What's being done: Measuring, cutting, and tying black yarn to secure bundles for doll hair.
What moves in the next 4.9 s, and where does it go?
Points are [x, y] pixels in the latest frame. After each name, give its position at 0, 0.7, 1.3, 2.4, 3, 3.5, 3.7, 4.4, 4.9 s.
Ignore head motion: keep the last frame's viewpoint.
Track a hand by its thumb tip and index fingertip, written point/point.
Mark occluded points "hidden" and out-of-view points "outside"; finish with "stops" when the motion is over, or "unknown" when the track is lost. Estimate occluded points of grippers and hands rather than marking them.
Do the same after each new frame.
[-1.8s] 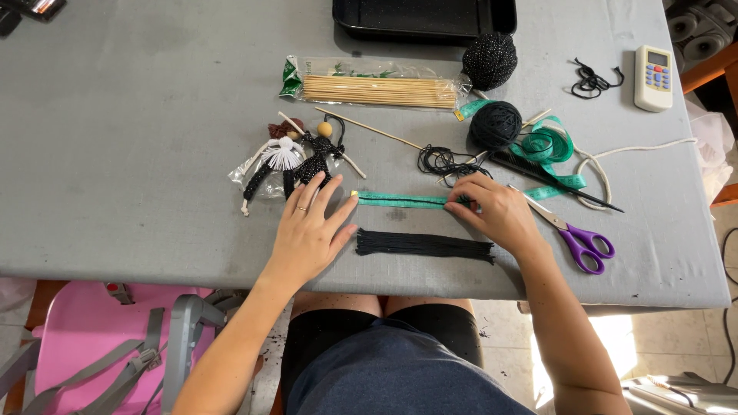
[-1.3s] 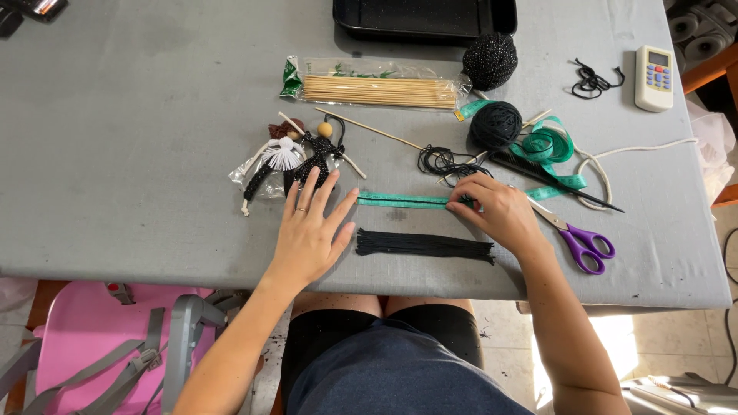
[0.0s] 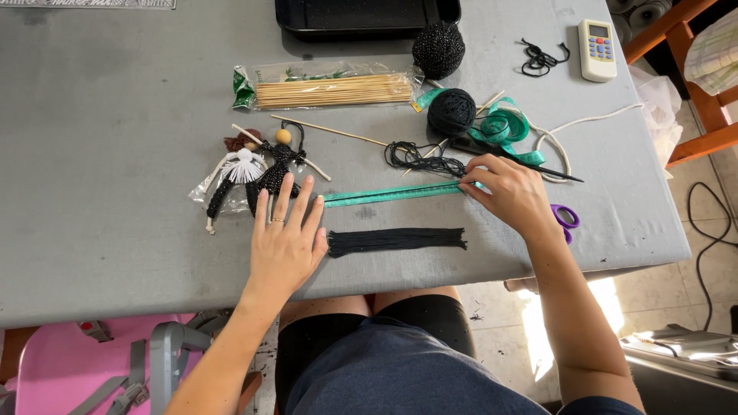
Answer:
length of black yarn: [404, 191] [384, 195] [396, 194] [400, 194] [425, 167] [418, 167] [417, 167] [421, 158] [381, 148]
left hand: [321, 228]/[322, 201] [322, 227]/[322, 201] [322, 227]/[322, 201] [320, 227]/[323, 201] [417, 190]/[420, 177] [414, 174]/[413, 175] [417, 172]/[417, 169] [419, 158]/[420, 156] [301, 111]/[314, 110]
right hand: [463, 182]/[469, 184] [410, 194]/[408, 185] [443, 189]/[446, 188] [452, 189]/[457, 187] [431, 184]/[437, 179] [419, 176]/[422, 174] [416, 171]/[420, 169] [419, 170]/[433, 153] [430, 170]/[417, 179]

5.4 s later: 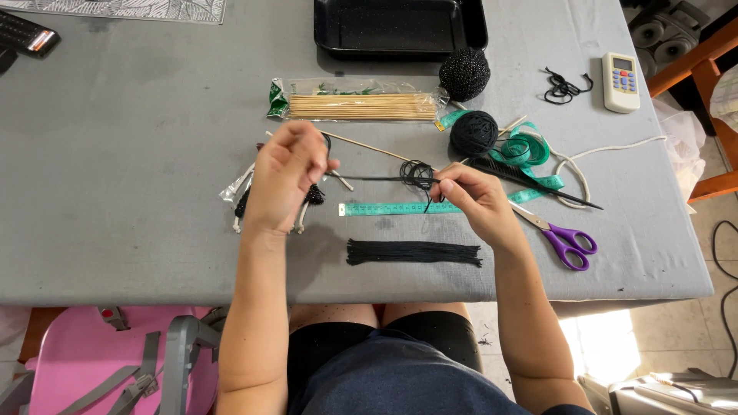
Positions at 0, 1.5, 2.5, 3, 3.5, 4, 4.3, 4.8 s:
length of black yarn: [392, 179] [396, 165] [413, 190] [427, 181] [428, 180] [425, 175] [433, 186] [397, 161]
left hand: [313, 135]/[318, 137] [376, 166]/[376, 171] [415, 199]/[414, 188] [423, 188]/[428, 184] [427, 185]/[432, 179] [433, 180]/[435, 171] [438, 179]/[440, 171] [343, 123]/[354, 131]
right hand: [442, 182]/[434, 195] [566, 160]/[570, 150] [420, 186]/[423, 185] [428, 182]/[430, 177] [430, 179]/[435, 178] [434, 181]/[430, 181] [436, 186]/[447, 168] [445, 184]/[431, 204]

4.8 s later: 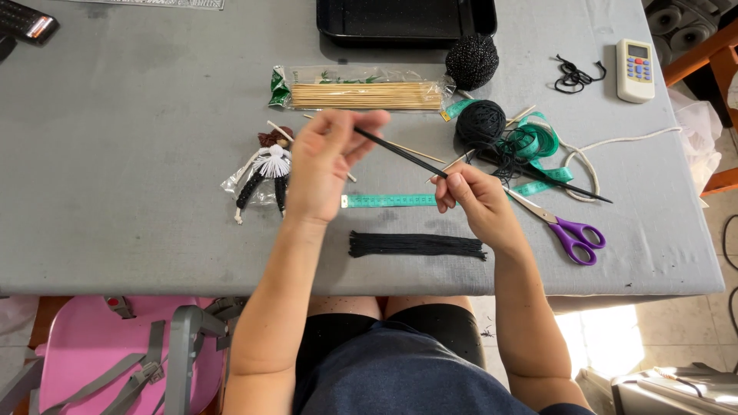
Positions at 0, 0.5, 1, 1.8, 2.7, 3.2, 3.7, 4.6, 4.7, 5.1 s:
length of black yarn: [401, 152] [371, 162] [416, 180] [431, 182] [432, 181] [432, 179] [425, 174] [380, 150] [376, 153] [379, 180]
left hand: [345, 112]/[357, 121] [265, 123]/[277, 123] [423, 189]/[432, 172] [426, 185]/[428, 186] [433, 184]/[432, 182] [437, 181]/[436, 175] [433, 176]/[430, 168] [301, 118]/[310, 114] [289, 122]/[298, 116] [326, 162]/[328, 158]
right hand: [450, 175]/[435, 197] [438, 180]/[430, 182] [419, 186]/[418, 186] [434, 190]/[432, 180] [438, 185]/[440, 184] [436, 181]/[435, 185] [431, 195]/[429, 178] [444, 176]/[431, 198] [442, 176]/[431, 198] [427, 179]/[420, 188]

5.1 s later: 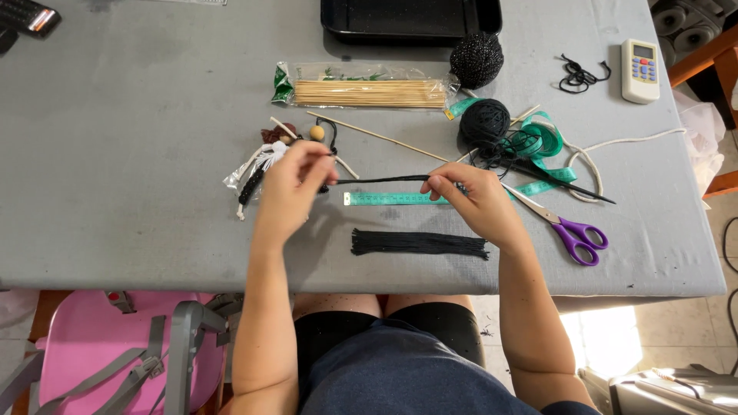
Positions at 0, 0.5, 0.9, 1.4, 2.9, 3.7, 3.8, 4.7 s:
length of black yarn: [383, 179] [417, 186] [423, 188] [420, 189] [432, 177] [435, 161] [425, 158] [427, 199]
left hand: [329, 161]/[332, 156] [430, 195]/[432, 186] [419, 190]/[420, 189] [430, 201]/[431, 185] [440, 182]/[441, 174] [422, 143]/[432, 138] [407, 134]/[419, 132] [312, 142]/[322, 141]
right hand: [431, 179]/[424, 188] [424, 184]/[429, 195] [430, 186]/[430, 197] [428, 193]/[433, 200] [439, 185]/[436, 182] [448, 169]/[430, 194] [452, 168]/[437, 194] [429, 191]/[417, 178]

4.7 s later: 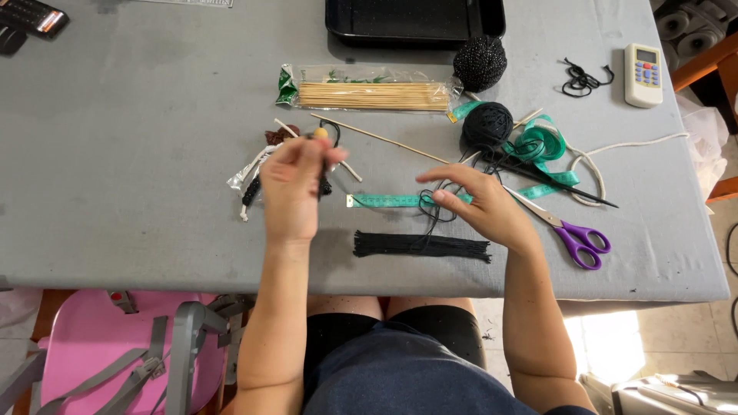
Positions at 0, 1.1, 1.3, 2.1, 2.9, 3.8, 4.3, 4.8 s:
length of black yarn: [429, 202] [380, 164] [375, 167] [414, 186] [434, 185] [433, 183] [427, 176] [432, 195]
left hand: [315, 144]/[325, 144] [300, 138]/[311, 136] [283, 138]/[296, 135] [415, 194]/[423, 163] [431, 188]/[432, 184] [434, 187]/[434, 182] [429, 182]/[427, 176] [436, 196]/[437, 193]
right hand: [431, 194]/[420, 181] [453, 175]/[443, 197] [451, 176]/[441, 201] [427, 185]/[429, 206] [444, 191]/[439, 184] [438, 186]/[438, 189] [440, 202]/[432, 179] [439, 187]/[440, 187]

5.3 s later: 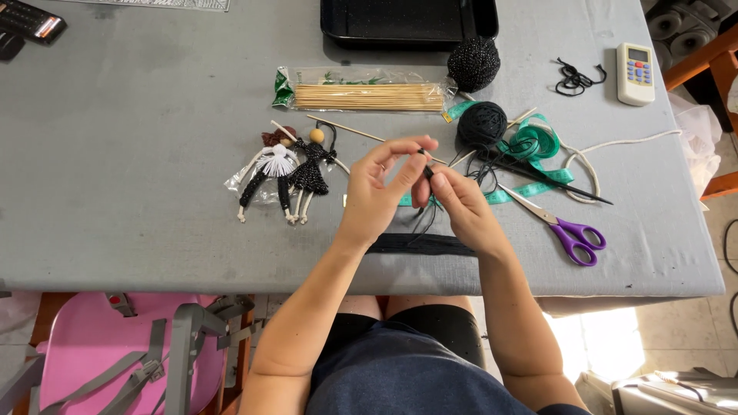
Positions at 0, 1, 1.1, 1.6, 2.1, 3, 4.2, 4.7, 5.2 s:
length of black yarn: [428, 171] [398, 180] [409, 186] [436, 181] [429, 172] [424, 174] [433, 174] [429, 166] [378, 150]
left hand: [419, 158]/[423, 154] [360, 178]/[347, 137] [407, 190]/[406, 145] [433, 179]/[440, 182] [422, 174]/[427, 184] [424, 176]/[432, 171] [437, 178]/[446, 180] [425, 148]/[442, 153] [301, 125]/[321, 121]
right hand: [434, 176]/[415, 201] [433, 185]/[428, 203] [423, 189]/[418, 202] [437, 180]/[435, 187] [437, 185]/[439, 173] [433, 175]/[438, 176] [436, 166]/[439, 168] [446, 162]/[410, 182] [441, 175]/[429, 197]

